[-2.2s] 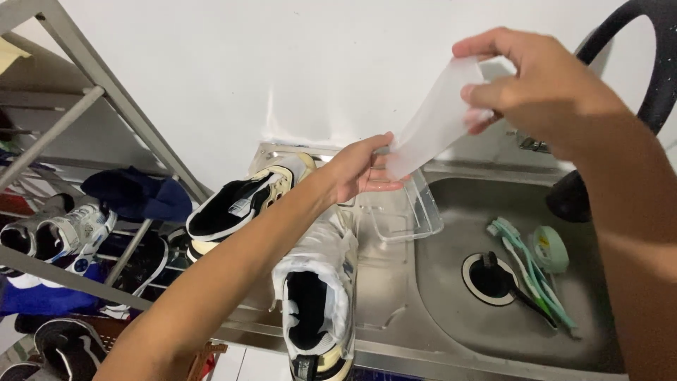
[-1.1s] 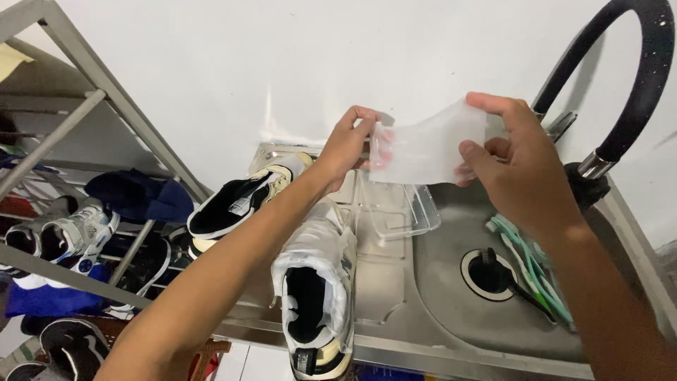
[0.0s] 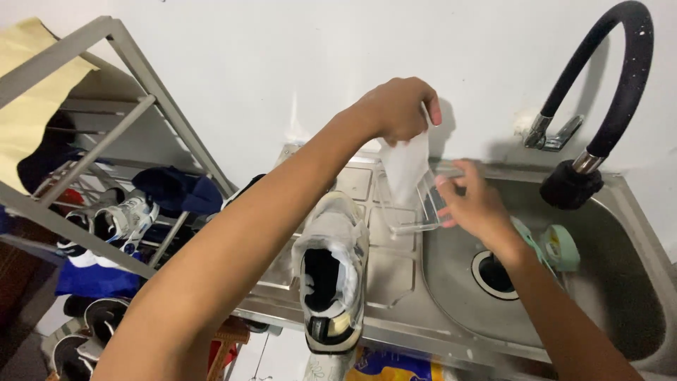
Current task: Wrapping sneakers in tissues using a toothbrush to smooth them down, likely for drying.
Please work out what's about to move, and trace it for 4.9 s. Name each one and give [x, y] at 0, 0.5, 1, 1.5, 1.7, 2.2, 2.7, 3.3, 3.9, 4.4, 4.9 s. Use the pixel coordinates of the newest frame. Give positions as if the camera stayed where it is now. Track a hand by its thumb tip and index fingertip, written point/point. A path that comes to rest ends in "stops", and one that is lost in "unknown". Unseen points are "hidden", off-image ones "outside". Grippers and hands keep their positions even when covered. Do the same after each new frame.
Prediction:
wet translucent white tissue: [405, 164] [401, 165] [438, 163] [424, 209] [437, 234] [434, 218] [388, 246] [331, 292] [335, 279] [332, 279] [327, 282]
left hand: [413, 123]/[430, 127] [413, 110]/[422, 114] [432, 105]/[462, 126] [394, 170]/[407, 165] [412, 226]/[430, 207] [412, 193]/[431, 186] [327, 235]/[352, 214] [254, 297]/[278, 275] [279, 264]/[295, 250] [290, 260]/[299, 241] [297, 254]/[299, 258]
right hand: [436, 176]/[454, 166] [446, 176]/[436, 182] [479, 162]/[439, 161] [454, 191]/[435, 193] [454, 206]/[438, 206] [460, 197]/[445, 194] [440, 222]/[429, 209] [380, 276]/[369, 256] [372, 255]/[362, 250] [358, 246]/[365, 244] [347, 247]/[355, 234]

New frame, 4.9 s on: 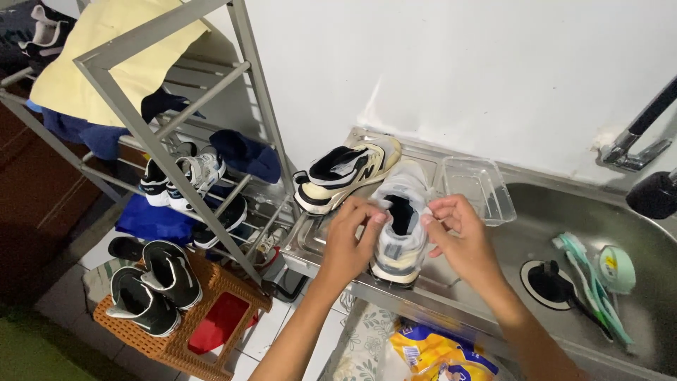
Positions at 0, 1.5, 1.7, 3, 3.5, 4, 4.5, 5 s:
left hand: [386, 213]/[384, 219] [392, 234]/[389, 234] [391, 233]/[392, 225] outside outside/[428, 375] outside [401, 344]/[414, 340] [412, 374]/[412, 370]
right hand: [425, 219]/[430, 210] [415, 244]/[413, 239] [420, 241]/[414, 231] outside outside/[429, 377] outside outside/[446, 353] [468, 366]/[483, 327]

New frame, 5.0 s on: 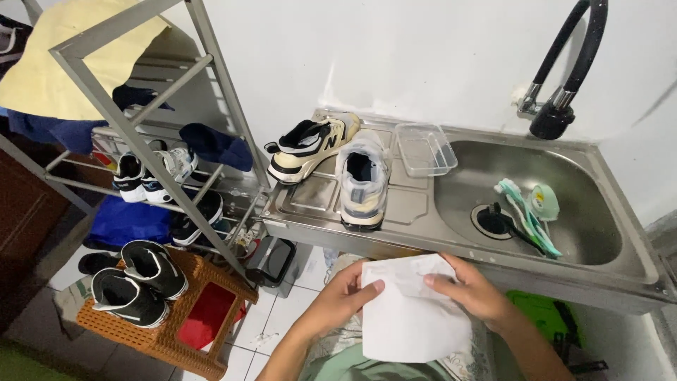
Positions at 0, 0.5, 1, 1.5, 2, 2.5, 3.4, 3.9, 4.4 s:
white tissue sheet: [413, 309] [405, 305] [405, 302] [410, 315] [465, 322] [421, 338] [375, 325] [439, 326] [456, 311]
left hand: [382, 282]/[382, 283] [376, 278]/[366, 287] [374, 289]/[359, 294] [375, 296]/[366, 298] [366, 317]/[367, 301] [366, 282]/[374, 281] [355, 289]/[378, 305] [359, 226]/[342, 204] [383, 196]/[320, 167]
right hand: [429, 280]/[441, 254] [444, 289]/[460, 261] [444, 315]/[441, 314] [450, 313]/[451, 316] [424, 281]/[431, 271] [507, 343]/[469, 330] [413, 318]/[415, 315] [462, 303]/[467, 319] [475, 300]/[476, 314]

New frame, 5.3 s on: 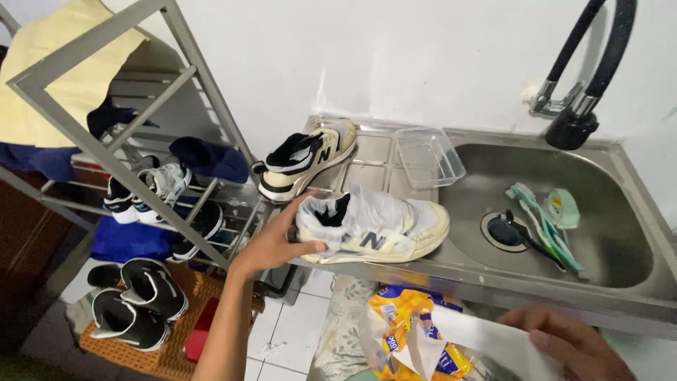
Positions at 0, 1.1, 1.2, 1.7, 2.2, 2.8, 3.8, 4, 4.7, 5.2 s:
white tissue sheet: [492, 341] [480, 350] [475, 354] [424, 370] [512, 371] [459, 330] [336, 367] [357, 328] [368, 270] [368, 259]
tissue-covered cream sneaker: [372, 225] [376, 220] [373, 221] [354, 214] stops
left hand: [325, 247]/[322, 194] [346, 234]/[336, 211] [345, 242]/[345, 228] [331, 260]/[313, 221] [430, 337]/[434, 334] [393, 308]/[396, 314] [300, 323]/[307, 330] [308, 296]/[313, 308] [312, 248]/[323, 250] [311, 243]/[320, 235]
right hand: [526, 330]/[521, 344] [466, 326]/[476, 343] [456, 332]/[465, 345] [412, 355]/[424, 358] [497, 330]/[512, 345] [492, 342]/[474, 309] [391, 332]/[374, 333] [427, 294]/[408, 305] [407, 235]/[399, 242] [403, 219]/[397, 231]

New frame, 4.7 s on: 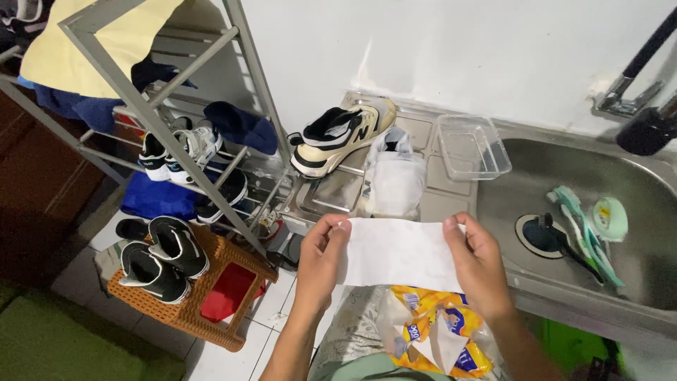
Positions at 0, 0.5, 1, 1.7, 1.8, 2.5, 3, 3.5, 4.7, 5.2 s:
white tissue sheet: [400, 253] [401, 243] [396, 239] [394, 238] [391, 238] [393, 237] [395, 238] [395, 232] [400, 241] [397, 236]
left hand: [345, 224]/[355, 227] [343, 219]/[353, 211] [352, 208]/[360, 201] [347, 222]/[356, 214] [344, 225]/[344, 211] [372, 251]/[382, 236] [376, 249]/[391, 233] [375, 246]/[365, 206] [393, 257]/[395, 222] [385, 239]/[400, 224]
right hand: [447, 222]/[435, 229] [444, 205]/[434, 217] [427, 198]/[437, 208] [445, 194]/[428, 213] [459, 200]/[440, 210] [409, 264]/[410, 234] [393, 268]/[392, 240] [398, 263]/[421, 221] [575, 213]/[576, 221] [589, 234]/[597, 245]

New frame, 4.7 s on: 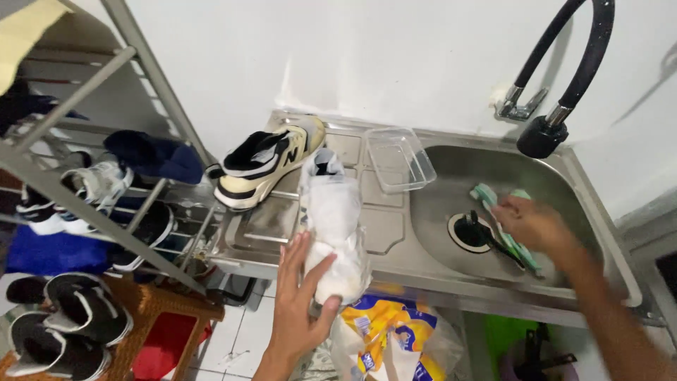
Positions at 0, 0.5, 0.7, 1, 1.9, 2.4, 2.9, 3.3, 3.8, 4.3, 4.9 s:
white and teal toothbrush: [515, 239] [515, 239] [515, 239] [512, 229] [434, 157] [441, 182] [407, 245] [389, 248] [373, 228] [361, 240] [350, 258]
left hand: [333, 294]/[330, 254] [322, 276]/[337, 254] [308, 277]/[314, 239] [338, 306]/[324, 241] [355, 296]/[310, 232] [355, 301]/[301, 234] [354, 301]/[300, 236] [354, 302]/[296, 235] [349, 305]/[292, 237] [323, 319]/[264, 244] [279, 290]/[279, 281]
right hand: [493, 213]/[495, 218] [507, 226]/[514, 235] [519, 240]/[533, 245] [508, 244]/[522, 240] [444, 165]/[448, 170] [463, 193]/[465, 213] [438, 258]/[429, 254] [425, 255]/[418, 246] [399, 238]/[391, 231] [379, 241]/[378, 240] [368, 246]/[368, 250]

